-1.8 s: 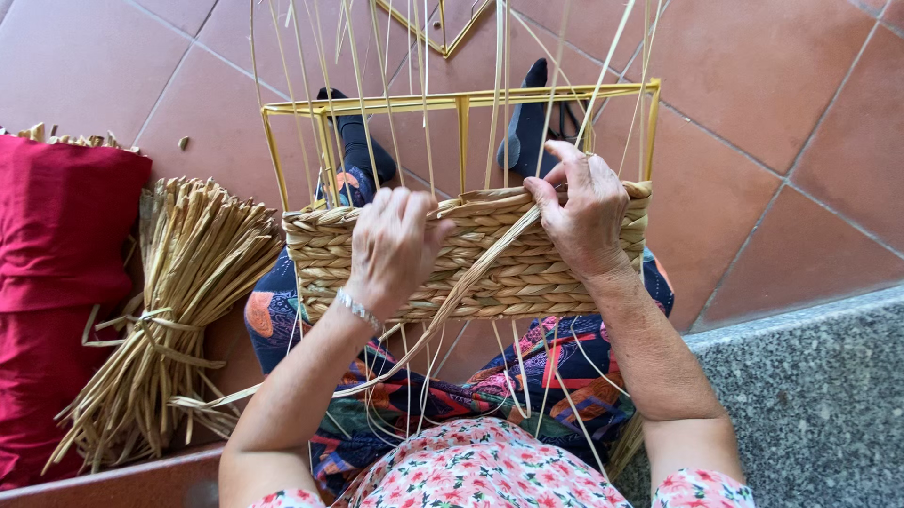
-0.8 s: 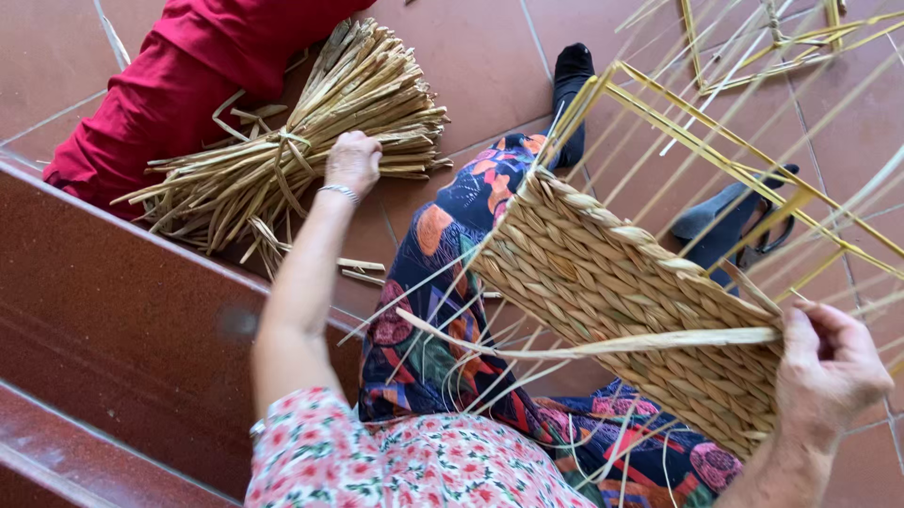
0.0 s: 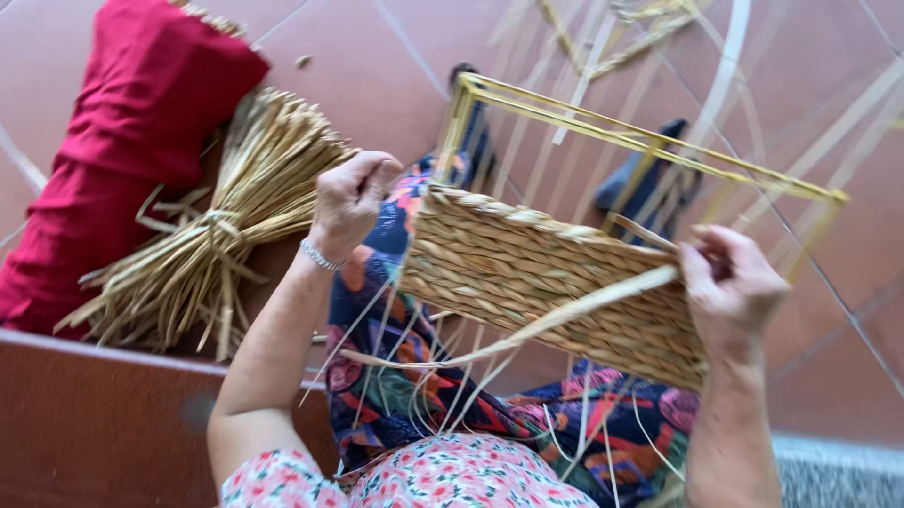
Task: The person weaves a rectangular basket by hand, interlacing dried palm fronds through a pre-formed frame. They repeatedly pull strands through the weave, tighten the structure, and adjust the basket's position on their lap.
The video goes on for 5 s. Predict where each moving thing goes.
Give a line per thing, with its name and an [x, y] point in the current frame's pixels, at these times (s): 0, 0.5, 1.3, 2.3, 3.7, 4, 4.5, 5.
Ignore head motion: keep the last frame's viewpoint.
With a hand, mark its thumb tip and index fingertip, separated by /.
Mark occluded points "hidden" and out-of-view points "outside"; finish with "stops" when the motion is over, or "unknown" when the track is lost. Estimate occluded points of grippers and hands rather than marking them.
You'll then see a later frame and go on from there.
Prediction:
rectangular woven basket on yellow wire frame: [586, 254] [629, 247] [629, 247] [629, 247] [593, 246] [593, 244] [589, 246] [597, 248]
tied bundle of dried fronds: [229, 219] [229, 219] [258, 241] [230, 435] [308, 375] stops
long dried frond strand: [314, 209] [382, 234] [332, 241] [425, 343] [435, 212] [438, 211] [433, 213] [439, 224]
left hand: [387, 167]/[391, 164] [435, 242]/[425, 151] [278, 275]/[219, 229] [240, 483]/[187, 455] [663, 248]/[674, 233] [667, 233]/[670, 224] [671, 256]/[679, 247] [574, 234]/[591, 220]
right hand: [691, 245]/[702, 237] [582, 284]/[591, 261] [447, 214]/[448, 211] [633, 214]/[641, 221] [703, 254]/[727, 233] [702, 242]/[718, 234] [709, 240]/[722, 235] [691, 249]/[692, 225]

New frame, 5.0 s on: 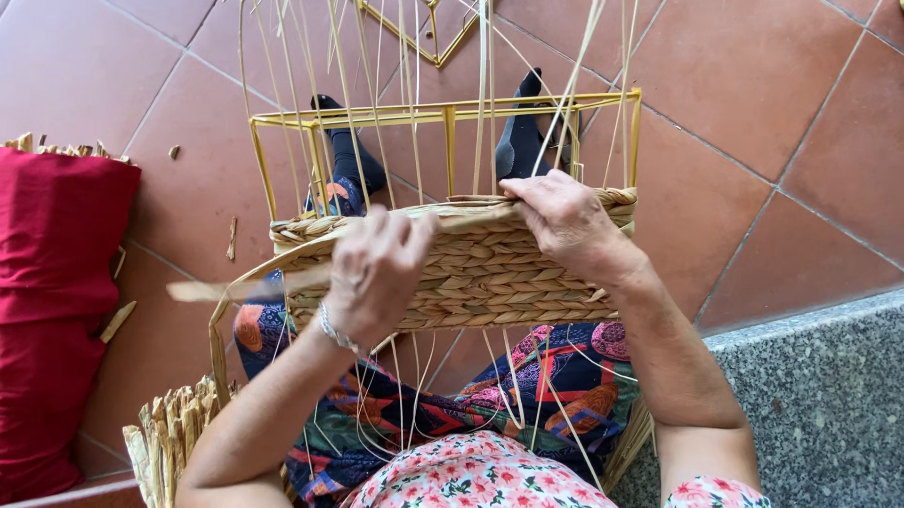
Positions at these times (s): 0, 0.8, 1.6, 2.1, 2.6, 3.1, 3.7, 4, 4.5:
rectangular woven basket on yellow wire frame: [452, 233] [462, 229] [466, 229] [466, 237] [465, 239] [467, 237] stops
long dried frond strand: [268, 268] [333, 132] [290, 333] [272, 256] [284, 271] [195, 199] [494, 186] [596, 65] [291, 273]
left hand: [417, 229]/[423, 213] [493, 225]/[500, 219] [459, 280]/[435, 243] [465, 263]/[471, 244] [449, 189]/[463, 204] [415, 202]/[404, 137] [371, 253]/[370, 225] [378, 274]/[374, 240] [350, 248]/[342, 236]
right hand: [518, 207]/[508, 186] [516, 190]/[513, 185] [496, 196]/[481, 183] [490, 205]/[491, 192] [492, 206]/[487, 192] [484, 226]/[477, 205] [470, 191]/[459, 174] [526, 128]/[510, 133] [475, 188]/[481, 179]

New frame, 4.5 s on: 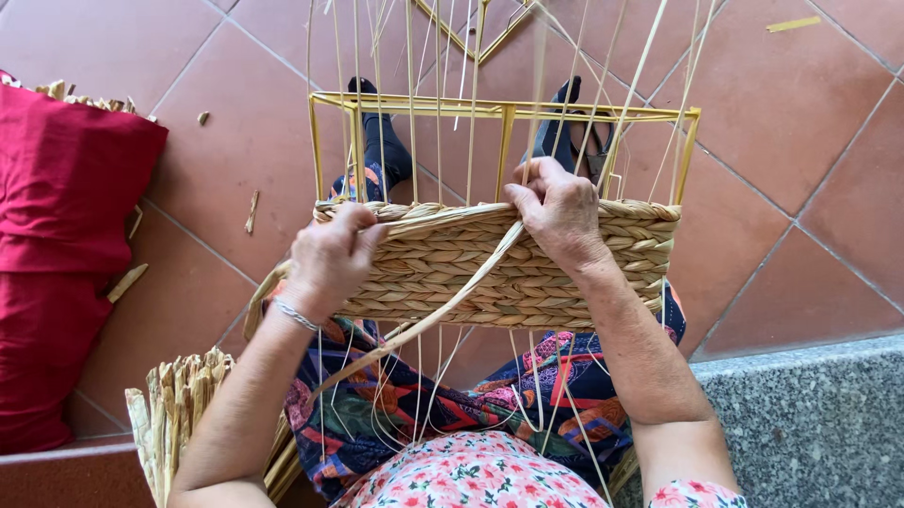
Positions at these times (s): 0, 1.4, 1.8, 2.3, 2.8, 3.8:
long dried frond strand: [318, 251] [321, 267] [306, 279] [369, 212] [334, 208] [231, 245]
left hand: [378, 233]/[371, 220] [487, 175]/[478, 173] [446, 216]/[446, 225] [315, 205]/[304, 187] [440, 276]/[437, 261] [438, 239]/[411, 169]
right hand: [513, 187]/[520, 179] [519, 194]/[523, 178] [510, 200]/[517, 186] [504, 205]/[483, 185] [501, 198]/[499, 188] [484, 215]/[477, 206]

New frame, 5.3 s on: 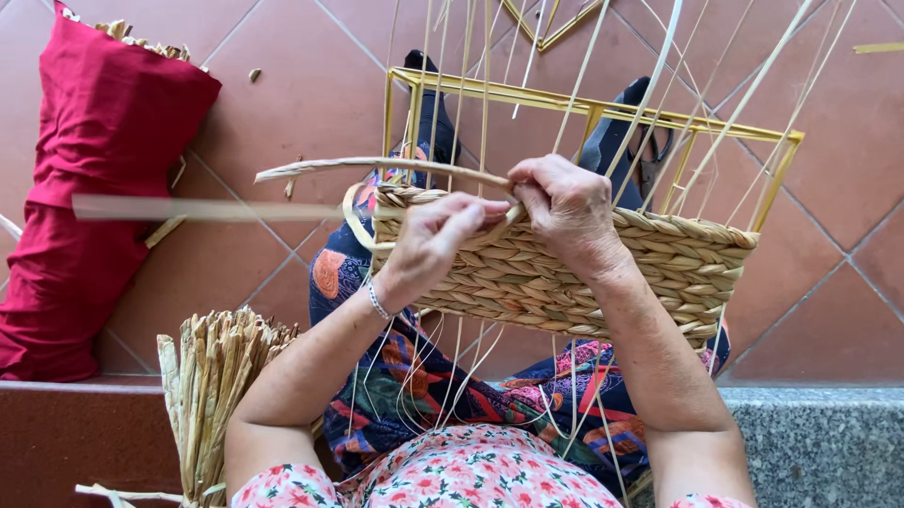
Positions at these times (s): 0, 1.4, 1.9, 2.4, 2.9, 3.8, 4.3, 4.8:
rectangular woven basket on yellow wire frame: [568, 229] [525, 219] [554, 226] [554, 229] [555, 230] [555, 228] [558, 230] [559, 241]
long dried frond strand: [346, 214] [365, 303] [475, 234] [487, 223] [307, 261] [358, 233] [305, 284] [305, 286]
long dried frond strand: hidden [209, 244] [235, 160] [262, 142] [263, 167] [296, 253] [284, 278] [290, 278]
left hand: [476, 208]/[498, 205] [203, 243]/[210, 248] [486, 189]/[476, 182] [495, 220]/[483, 196] [388, 182]/[393, 162] [458, 230]/[464, 192] [402, 238]/[403, 206] [402, 247]/[406, 206]
right hand: [520, 181]/[515, 175] [518, 182]/[517, 181] [515, 203]/[517, 194] [509, 183]/[514, 174] [494, 208]/[483, 189] [482, 192]/[478, 187] [476, 177]/[482, 185] [491, 142]/[490, 141]

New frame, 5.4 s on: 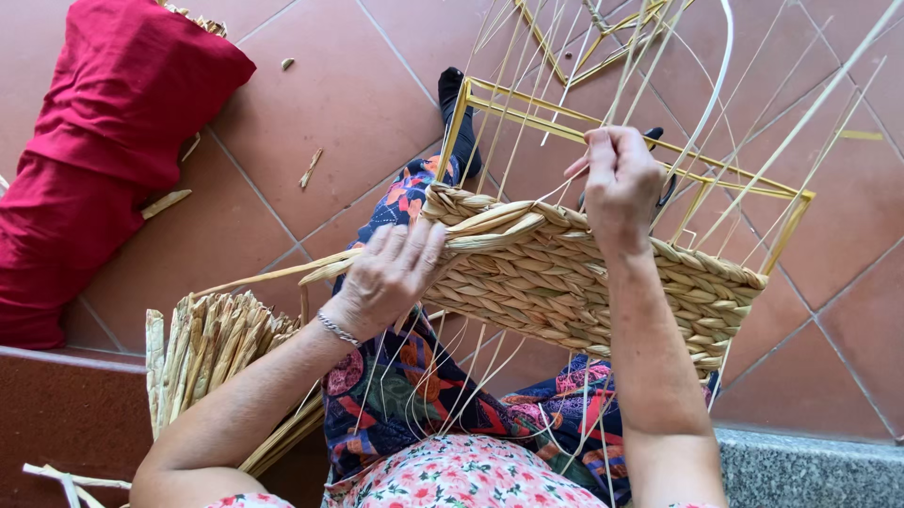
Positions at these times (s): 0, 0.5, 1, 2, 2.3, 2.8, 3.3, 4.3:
long dried frond strand: [318, 264] [394, 203] [293, 193] [352, 80] [276, 140] [311, 128] [337, 131] [413, 236]
left hand: [424, 261]/[436, 222] [377, 205]/[378, 182] [444, 186]/[451, 161] [482, 221]/[487, 175] [441, 189]/[434, 179] [448, 249]/[439, 216] [475, 166]/[472, 161] [426, 188]/[420, 185]
right hand: [592, 130]/[582, 131] [528, 183]/[539, 173] [511, 217]/[510, 196] [505, 197]/[503, 182] [508, 183]/[510, 187] [510, 180]/[502, 151] [503, 182]/[501, 170] [493, 173]/[499, 176]

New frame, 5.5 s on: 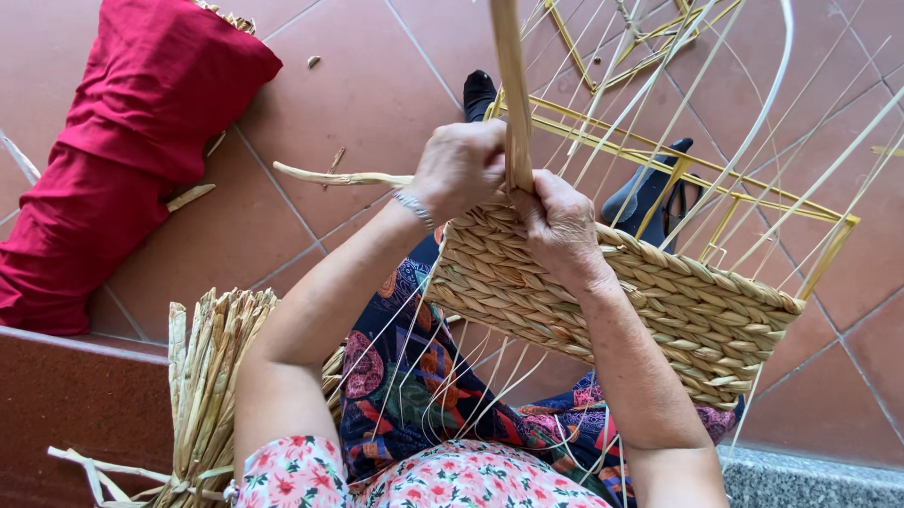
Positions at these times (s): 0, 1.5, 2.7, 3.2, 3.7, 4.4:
rectangular woven basket on yellow wire frame: [629, 271] [602, 264] [653, 261] [637, 258] [635, 251] [626, 250]
long dried frond strand: [374, 179] [402, 238] [405, 214] [382, 179] [388, 182] [409, 92]
left hand: [505, 152]/[502, 146] [481, 274]/[475, 256] [508, 150]/[509, 143] [306, 63]/[367, 84] [491, 237]/[479, 221] [493, 167]/[491, 164]
right hand: [514, 193]/[512, 178] [541, 177]/[533, 177] [510, 181]/[523, 186] [545, 170]/[538, 163] [556, 162]/[550, 149] [529, 168]/[544, 162]

